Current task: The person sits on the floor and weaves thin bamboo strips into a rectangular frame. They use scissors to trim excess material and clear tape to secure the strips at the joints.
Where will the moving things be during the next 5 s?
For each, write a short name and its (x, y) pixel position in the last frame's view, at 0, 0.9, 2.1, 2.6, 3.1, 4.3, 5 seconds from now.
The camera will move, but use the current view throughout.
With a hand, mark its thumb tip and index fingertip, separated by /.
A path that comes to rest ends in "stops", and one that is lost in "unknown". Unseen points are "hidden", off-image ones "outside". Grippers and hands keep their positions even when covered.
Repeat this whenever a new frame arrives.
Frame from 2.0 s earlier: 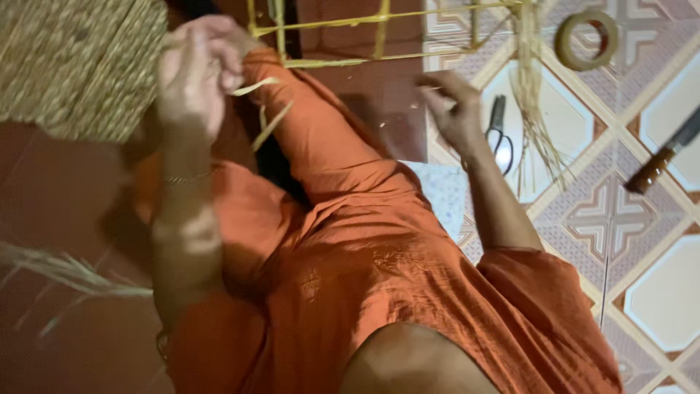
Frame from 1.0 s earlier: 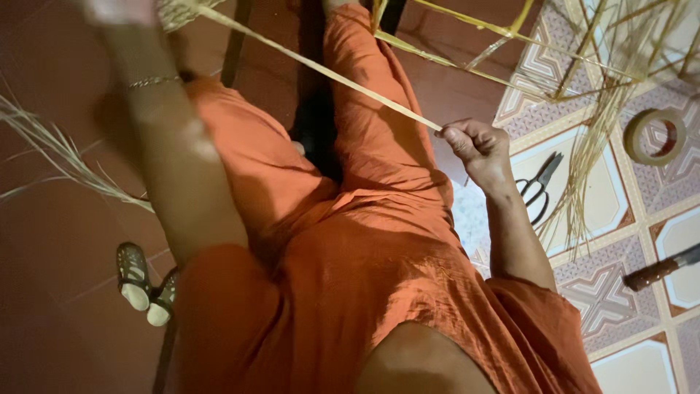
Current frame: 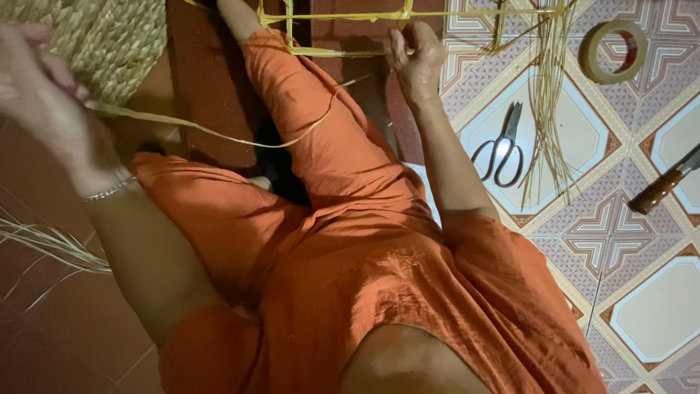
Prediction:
thin bamboo strip: (235, 138) (323, 165) (327, 158) (309, 157) hidden (324, 153) (306, 167)
yellow rectangular frame: (399, 20) (327, 53) (325, 41) (326, 35) (327, 50) (313, 42) (244, 101)
left hand: (18, 49)/(54, 53) (335, 78)/(329, 76) (343, 83)/(340, 78) (334, 82)/(317, 94) (349, 100)/(342, 107) (327, 91)/(328, 88) (300, 139)/(294, 127)
right hand: (398, 32)/(404, 32) (329, 4)/(333, 7) outside outside outside (436, 77)/(449, 51) (418, 81)/(409, 94)

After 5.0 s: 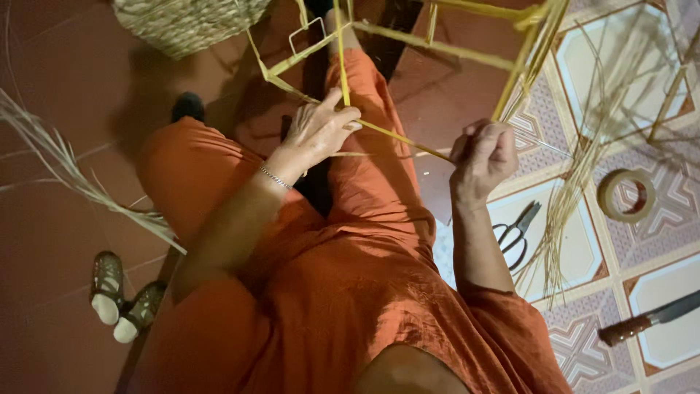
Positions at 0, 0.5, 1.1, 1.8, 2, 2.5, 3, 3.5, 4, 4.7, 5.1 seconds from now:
thin bamboo strip: (348, 154) (222, 176) (205, 162) (252, 174) (263, 172) (235, 199) (253, 159) (270, 125) (245, 139) (203, 163) (190, 173)
yellow rectangular frame: (405, 60) (366, 69) (339, 84) (241, 114) (245, 113) (224, 123) (243, 114) (232, 108) (226, 108) (223, 103) (234, 104)
left hand: (355, 128)/(356, 115) (130, 135)/(152, 136) (159, 103)/(175, 94) (224, 109)/(217, 106) (230, 107)/(222, 107) (190, 142)/(205, 119) (238, 164)/(248, 173) (258, 106)/(240, 92) (243, 95)/(243, 92) (215, 73)/(207, 74) (186, 70)/(181, 74)
right hand: (497, 127)/(479, 136) (531, 103)/(515, 131) (593, 89)/(608, 28) (402, 81)/(382, 72) (374, 82)/(338, 80) (332, 51)/(317, 54) (326, 33)/(322, 55) (300, 55)/(305, 44) (309, 59)/(310, 35) (345, 103)/(342, 95) (343, 82)/(338, 67)

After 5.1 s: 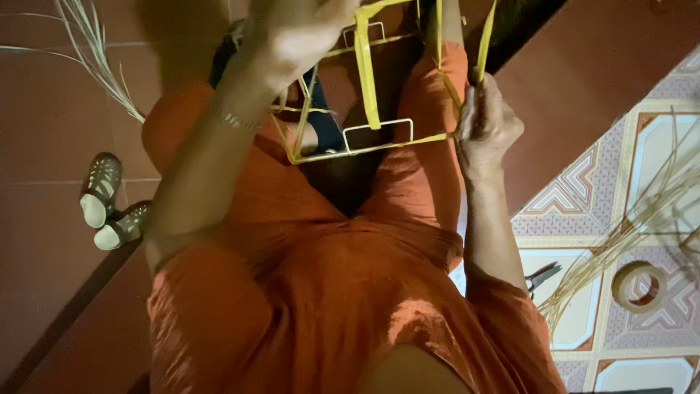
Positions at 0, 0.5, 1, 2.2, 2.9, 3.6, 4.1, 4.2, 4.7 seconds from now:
thin bamboo strip: (297, 109) (242, 124) (266, 117) (263, 117) (282, 117) (282, 120) (266, 116) (273, 117) (253, 123)
yellow rectangular frame: (366, 60) (354, 67) (359, 65) (373, 66) (385, 52) (381, 52) (383, 52) (381, 52) (381, 62)
left hand: (354, 6)/(345, 7) (179, 81)/(144, 55) (252, 61)/(243, 42) (251, 48)/(254, 50) (285, 59)/(287, 61) (291, 73)/(292, 77) (275, 66)/(279, 74) (280, 68)/(269, 55) (312, 91)/(307, 99)
right hand: (471, 88)/(478, 72) (428, 96)/(442, 84) (355, 81)/(362, 89) (366, 48)/(380, 72) (392, 39)/(399, 64) (387, 38)/(399, 64) (388, 45)/(398, 73) (386, 44)/(396, 72) (381, 65)/(392, 81)

